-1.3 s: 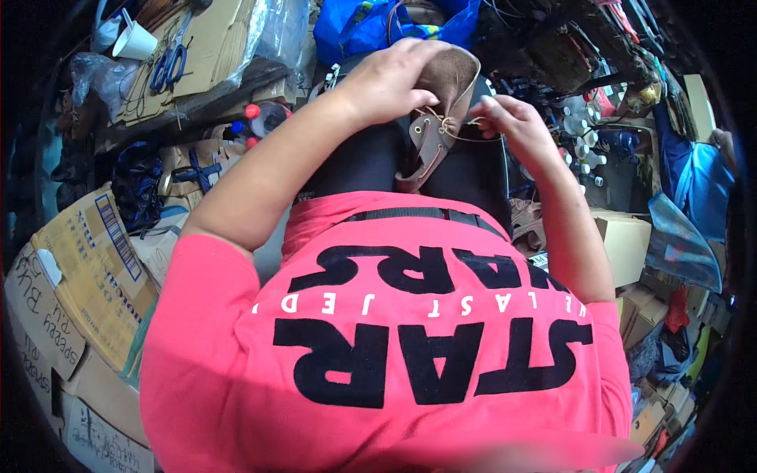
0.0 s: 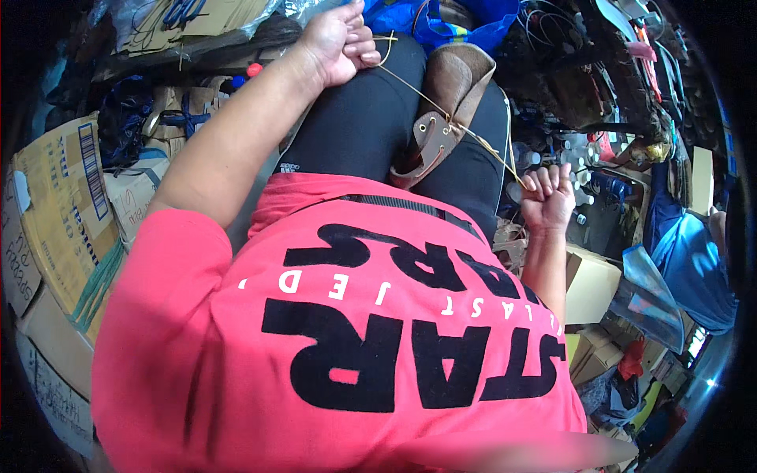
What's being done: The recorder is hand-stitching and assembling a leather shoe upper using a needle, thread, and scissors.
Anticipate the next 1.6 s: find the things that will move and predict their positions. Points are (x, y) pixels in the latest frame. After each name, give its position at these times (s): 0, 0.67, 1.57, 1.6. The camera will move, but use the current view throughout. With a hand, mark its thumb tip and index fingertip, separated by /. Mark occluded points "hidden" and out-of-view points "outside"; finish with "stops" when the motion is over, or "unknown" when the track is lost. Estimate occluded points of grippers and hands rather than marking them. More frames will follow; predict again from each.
brown leather shoe upper: (447, 109) (447, 109) (460, 150) (459, 151)
tan stitching thread: (450, 118) (441, 112) (400, 74) (400, 74)
left hand: (354, 3)/(336, 29) outside/(353, 11) (490, 143)/(499, 102) (489, 144)/(499, 104)
right hand: (572, 165)/(559, 188) (543, 222)/(533, 222) (482, 185)/(495, 193) (482, 188)/(496, 197)

